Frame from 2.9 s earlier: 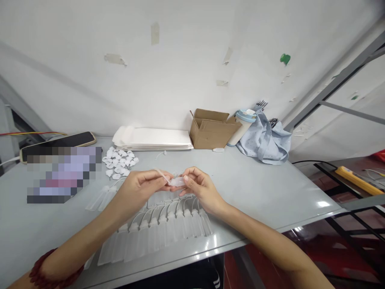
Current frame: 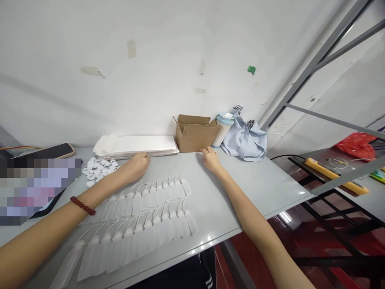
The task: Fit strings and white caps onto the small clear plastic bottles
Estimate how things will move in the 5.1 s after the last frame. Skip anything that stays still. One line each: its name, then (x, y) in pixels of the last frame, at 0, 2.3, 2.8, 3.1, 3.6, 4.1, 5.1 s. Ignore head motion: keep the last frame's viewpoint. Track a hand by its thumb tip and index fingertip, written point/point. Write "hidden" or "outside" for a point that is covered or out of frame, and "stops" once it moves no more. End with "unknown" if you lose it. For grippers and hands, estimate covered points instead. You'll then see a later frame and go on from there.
small clear plastic bottle with string: (186, 188) (172, 167) (171, 167) (172, 167) (173, 167) (167, 178) (161, 184)
small white cap: hidden hidden hidden hidden (118, 169) (147, 184) (150, 184)
right hand: (207, 158)/(200, 152) (166, 172)/(164, 163) (167, 172)/(164, 163) (167, 172)/(164, 163) (168, 171)/(164, 163) (164, 177)/(158, 170) (160, 185)/(152, 180)

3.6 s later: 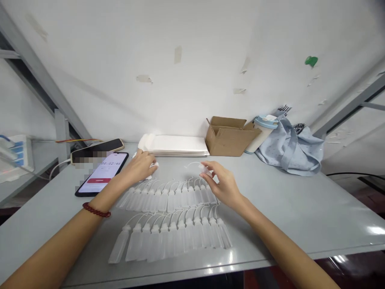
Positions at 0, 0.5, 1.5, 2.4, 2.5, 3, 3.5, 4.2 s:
small clear plastic bottle with string: (205, 169) (198, 179) (192, 184) (195, 184) (195, 184) (196, 185) (195, 186) (197, 184)
small white cap: (155, 165) (185, 183) (187, 184) stops
left hand: (160, 161)/(157, 162) (184, 179)/(184, 182) (188, 179)/(177, 196) (190, 182)/(187, 191) (190, 183)/(188, 192) (189, 184)/(188, 190) (190, 183)/(185, 196) (189, 179)/(184, 192)
right hand: (203, 173)/(200, 164) (198, 178)/(193, 171) (195, 187)/(189, 181) (196, 186)/(193, 180) (196, 185)/(194, 180) (196, 185)/(193, 177) (195, 187)/(193, 178) (195, 188)/(193, 182)

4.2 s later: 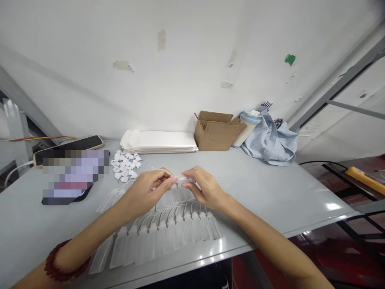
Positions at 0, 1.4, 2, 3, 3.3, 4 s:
small clear plastic bottle with string: (186, 181) (187, 185) (201, 158) stops
small clear plastic bottle with string: hidden hidden (207, 188) (206, 185) (206, 179) (189, 186)
small white cap: (177, 181) (178, 186) (195, 157) stops
small white cap: hidden hidden hidden (159, 170) (163, 175) (179, 183)
left hand: (177, 177)/(173, 190) (180, 189)/(172, 197) (131, 167)/(129, 175) (159, 171)/(158, 171) (164, 177)/(164, 177) (179, 183)/(180, 186)
right hand: (184, 185)/(182, 179) (186, 184)/(186, 184) (198, 159)/(198, 156) (208, 185)/(216, 188) (207, 180)/(213, 183) (185, 192)/(184, 197)

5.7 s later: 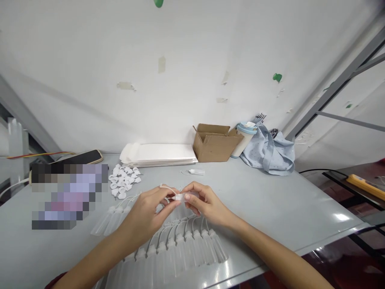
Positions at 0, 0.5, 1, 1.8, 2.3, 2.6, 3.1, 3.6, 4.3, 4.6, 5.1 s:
small clear plastic bottle with string: (185, 197) (187, 199) (190, 195) (193, 201) (193, 185) (199, 172) (199, 177) stops
small clear plastic bottle with string: (201, 204) (201, 204) (201, 204) (201, 204) (201, 204) (201, 204) (201, 204) (202, 201) (186, 196) stops
small white cap: (179, 197) (181, 199) (180, 197) (183, 201) (184, 186) (192, 172) (193, 176) stops
small white cap: hidden hidden hidden hidden hidden hidden (146, 177) (157, 185) (176, 194) (176, 196) (178, 198)
left hand: (179, 199)/(179, 202) (177, 201)/(178, 208) (178, 193)/(169, 215) (177, 201)/(172, 217) (167, 192)/(163, 192) (141, 177)/(137, 181) (147, 179)/(146, 179) (157, 187)/(156, 187) (179, 197)/(176, 195) (181, 198)/(177, 200) (180, 204)/(179, 206)
right hand: (184, 194)/(182, 197) (187, 192)/(187, 195) (185, 200)/(186, 194) (186, 203)/(186, 200) (192, 182)/(194, 184) (199, 172)/(197, 169) (200, 185)/(204, 188) (203, 201)/(213, 201) (187, 195)/(185, 203) (187, 192)/(183, 199) (188, 187)/(189, 194)

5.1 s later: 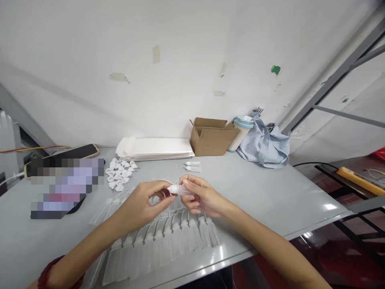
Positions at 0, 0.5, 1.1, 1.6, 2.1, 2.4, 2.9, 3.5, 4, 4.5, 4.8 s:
small clear plastic bottle with string: (182, 189) (179, 191) (182, 193) (177, 194) (181, 193) (181, 192) (183, 190) (183, 191) (184, 183) (194, 167) (195, 166)
small white cap: (173, 189) (172, 191) (174, 192) (172, 194) (174, 193) (175, 191) (174, 190) (174, 191) (177, 183) (189, 166) (188, 165)
left hand: (175, 195)/(174, 197) (174, 186)/(168, 206) (174, 192)/(171, 204) (178, 190)/(161, 208) (174, 194)/(175, 197) (178, 195)/(177, 199) (174, 191)/(170, 204) (177, 189)/(167, 211) (166, 186)/(164, 186) (132, 172)/(136, 171) (133, 173)/(136, 171)
right hand: (183, 179)/(184, 186) (183, 185)/(182, 188) (181, 183)/(185, 188) (179, 194)/(181, 193) (182, 182)/(185, 187) (182, 180)/(186, 187) (182, 188)/(181, 196) (182, 193)/(177, 190) (184, 179)/(182, 183) (194, 168)/(191, 163) (194, 168)/(191, 162)

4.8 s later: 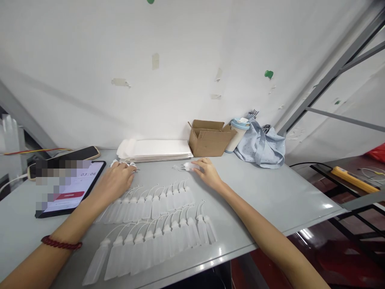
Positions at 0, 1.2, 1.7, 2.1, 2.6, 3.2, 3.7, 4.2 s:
small clear plastic bottle with string: (189, 195) (189, 193) (186, 178) (182, 180) (175, 189) (181, 189) (183, 193) (182, 186)
small white cap: hidden (152, 174) (163, 178) (164, 179) (167, 181) (173, 188) (178, 194) (173, 189)
left hand: (134, 173)/(136, 172) (156, 175)/(150, 177) (166, 176)/(162, 182) (168, 176)/(165, 181) (169, 178)/(169, 183) (172, 188)/(174, 189) (176, 196)/(179, 200) (175, 190)/(172, 203)
right hand: (193, 168)/(190, 163) (192, 194)/(201, 194) (185, 182)/(191, 182) (181, 186)/(180, 176) (176, 192)/(168, 185) (181, 179)/(179, 183) (184, 180)/(179, 183) (178, 189)/(176, 184)

